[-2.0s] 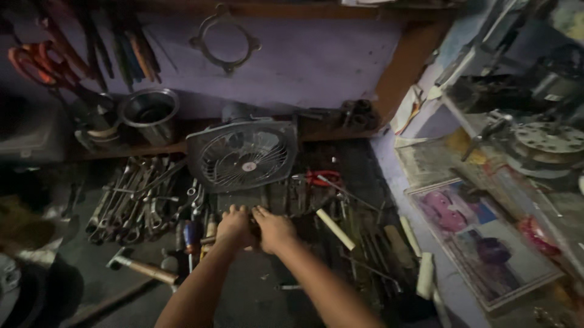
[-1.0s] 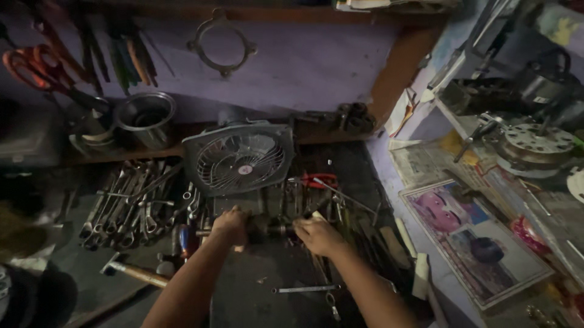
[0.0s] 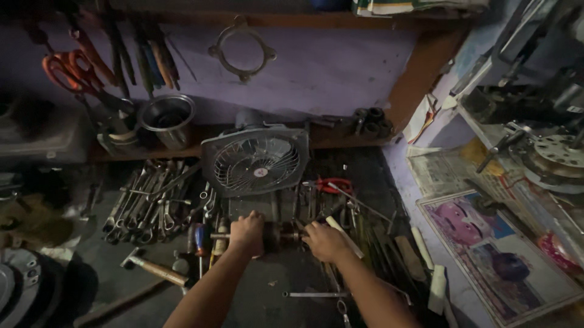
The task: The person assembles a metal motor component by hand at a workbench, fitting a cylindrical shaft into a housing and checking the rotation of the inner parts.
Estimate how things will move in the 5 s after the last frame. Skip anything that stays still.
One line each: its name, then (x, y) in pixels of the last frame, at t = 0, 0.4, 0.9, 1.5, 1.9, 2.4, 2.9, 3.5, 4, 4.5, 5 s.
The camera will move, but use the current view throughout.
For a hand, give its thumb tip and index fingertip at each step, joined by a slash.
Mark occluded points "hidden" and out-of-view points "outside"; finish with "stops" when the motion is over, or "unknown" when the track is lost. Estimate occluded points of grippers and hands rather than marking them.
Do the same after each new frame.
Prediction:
metal motor rotor with shaft: (268, 236) (261, 223) (271, 217) (280, 221) (288, 214) (284, 218) (281, 221) (267, 220) (263, 225) (261, 214) (264, 218)
small dark piece of sandpaper: (306, 234) (291, 214) hidden hidden hidden hidden hidden hidden hidden hidden hidden
left hand: (257, 251)/(259, 222) (262, 238)/(257, 204) (288, 228)/(269, 197) (301, 224)/(290, 203) (302, 219)/(280, 201) (299, 226)/(282, 205) (300, 233)/(276, 199) (283, 227)/(273, 199) (270, 231)/(279, 211) (280, 212)/(260, 194) (277, 217)/(257, 197)
right hand: (304, 240)/(308, 234) (290, 214)/(301, 209) (272, 192)/(281, 185) (292, 201)/(297, 192) (287, 198)/(301, 195) (281, 187)/(296, 192) (280, 192)/(292, 195) (263, 185)/(275, 187) (259, 189)/(269, 190) (257, 185)/(264, 188) (257, 188)/(263, 190)

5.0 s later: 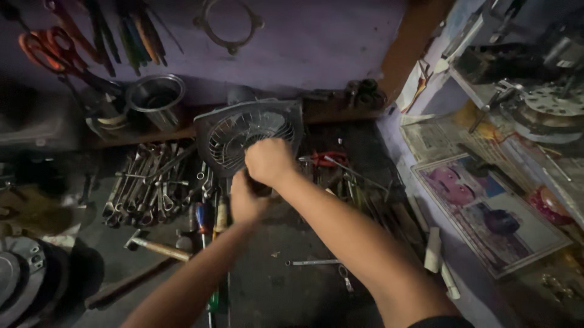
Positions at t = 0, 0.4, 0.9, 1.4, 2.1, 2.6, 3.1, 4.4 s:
metal motor rotor with shaft: (260, 190) (251, 196) (256, 184) (264, 191) (286, 193) (283, 188) (281, 196) (282, 193)
small dark piece of sandpaper: hidden hidden hidden hidden (314, 159) (301, 141) hidden hidden
left hand: (273, 188)/(251, 169) (257, 203)/(258, 186) (271, 178)/(247, 163) (273, 203)/(275, 183) (294, 203)/(292, 183) (294, 194)/(290, 178) (294, 199)/(293, 177) (298, 195)/(279, 168)
right hand: (251, 159)/(257, 161) (242, 170)/(249, 170) (245, 153)/(256, 159) (268, 173)/(281, 170) (316, 141)/(322, 155) (298, 127)/(300, 139) (276, 154)/(286, 160) (277, 159)/(286, 163)

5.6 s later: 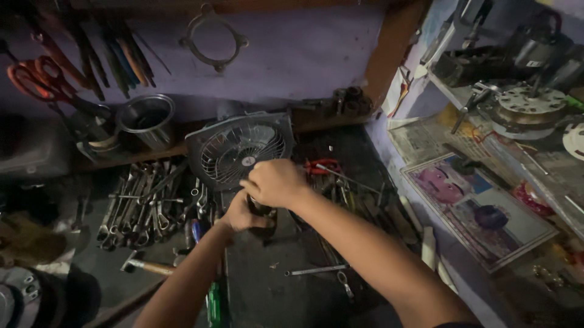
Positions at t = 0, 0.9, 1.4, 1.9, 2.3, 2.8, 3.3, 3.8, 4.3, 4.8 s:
metal motor rotor with shaft: (263, 217) (261, 218) (257, 222) (263, 202) (270, 217) (267, 203) (261, 202) (260, 205) (265, 207) (259, 208)
small dark piece of sandpaper: hidden hidden hidden (296, 186) (285, 184) (273, 175) (254, 169) (269, 176) (269, 175) (254, 178)
left hand: (269, 225)/(270, 193) (269, 219)/(268, 187) (267, 223)/(259, 195) (242, 196)/(254, 192) (256, 208)/(280, 218) (280, 209)/(264, 180) (272, 206)/(260, 181) (270, 209)/(259, 180) (275, 216)/(263, 185) (270, 203)/(251, 171)
right hand: (242, 185)/(258, 185) (271, 219)/(258, 237) (273, 226)/(254, 229) (282, 181)/(289, 187) (270, 183)/(282, 193) (262, 179)/(268, 180) (269, 167)/(257, 162) (259, 181)/(260, 171) (263, 178)/(263, 167) (256, 187)/(256, 173)

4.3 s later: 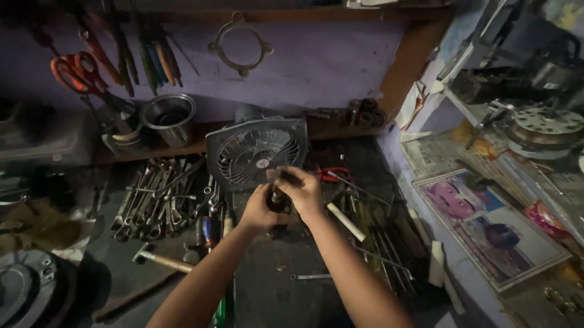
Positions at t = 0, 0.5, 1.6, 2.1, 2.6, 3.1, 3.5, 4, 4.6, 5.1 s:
metal motor rotor with shaft: (277, 209) (273, 209) (280, 210) (280, 215) (281, 212) (275, 214) (273, 208) (269, 216) (267, 217) (266, 219)
small dark piece of sandpaper: (284, 177) (270, 179) (280, 182) (289, 179) (275, 168) (281, 166) (280, 170) (280, 173) (270, 173) (273, 176)
left hand: (287, 218)/(277, 186) (284, 205)/(267, 172) (280, 190)/(280, 171) (295, 189)/(295, 181) (297, 164)/(287, 179) (300, 161)/(290, 177) (299, 171)/(285, 184) (299, 180)/(288, 188) (290, 177)/(277, 185) (295, 179)/(282, 188)
right hand: (278, 180)/(278, 169) (270, 188)/(271, 175) (287, 192)/(290, 184) (264, 226)/(276, 195) (265, 226)/(282, 183) (251, 220)/(282, 190) (255, 216)/(268, 194) (264, 213)/(264, 185) (253, 208)/(261, 177) (260, 206)/(262, 185)

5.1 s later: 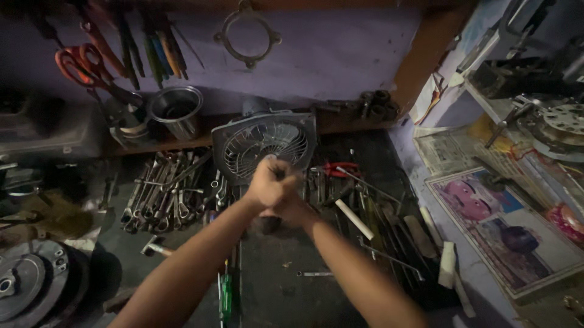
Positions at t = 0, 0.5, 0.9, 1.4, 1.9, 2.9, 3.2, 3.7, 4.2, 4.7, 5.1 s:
metal motor rotor with shaft: (270, 215) (266, 210) (269, 206) (266, 209) (265, 204) (266, 205) (261, 199) (266, 205) (266, 200) (266, 202) (271, 206)
small dark piece of sandpaper: (277, 171) (266, 163) (269, 161) (272, 167) (260, 166) (265, 166) (250, 156) (261, 165) (260, 157) (266, 159) (272, 168)
left hand: (299, 175)/(286, 184) (285, 162)/(275, 174) (287, 164)/(278, 175) (293, 173)/(281, 182) (279, 168)/(267, 179) (284, 170)/(275, 177) (270, 152)/(255, 167) (280, 168)/(269, 176) (275, 162)/(268, 168) (282, 164)/(274, 170) (289, 177)/(277, 181)
right hand: (264, 201)/(267, 180) (249, 219)/(261, 194) (252, 192)/(262, 172) (254, 192)/(248, 180) (255, 208)/(265, 182) (264, 176)/(259, 169) (289, 198)/(277, 198) (264, 177)/(255, 171) (261, 207)/(284, 168) (256, 195)/(265, 174) (260, 199)/(263, 179)

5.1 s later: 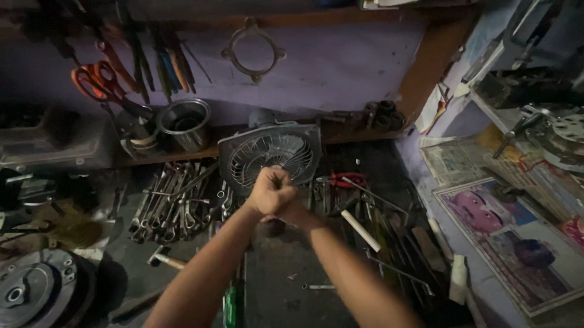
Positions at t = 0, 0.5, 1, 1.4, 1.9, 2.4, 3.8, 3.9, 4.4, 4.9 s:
metal motor rotor with shaft: (275, 219) (270, 215) (269, 212) (264, 198) (266, 197) (267, 199) (272, 206) (271, 206) (271, 205) (271, 199)
small dark piece of sandpaper: (276, 180) (264, 177) (260, 175) (240, 182) (239, 184) (231, 182) (267, 180) (267, 180) (261, 175) (249, 178)
left hand: (293, 190)/(280, 194) (281, 181)/(272, 187) (278, 186)/(264, 163) (249, 196)/(248, 174) (231, 181)/(242, 172) (245, 185)/(233, 177) (283, 179)/(278, 181) (285, 177)/(280, 187) (270, 190)/(270, 167) (258, 200)/(263, 174)
right hand: (264, 211)/(267, 191) (260, 222)/(260, 192) (268, 188)/(261, 182) (246, 198)/(258, 186) (247, 200)/(264, 185) (247, 198)/(264, 185) (258, 207)/(264, 186) (257, 213)/(264, 191) (257, 211)/(262, 186) (253, 209)/(260, 185)

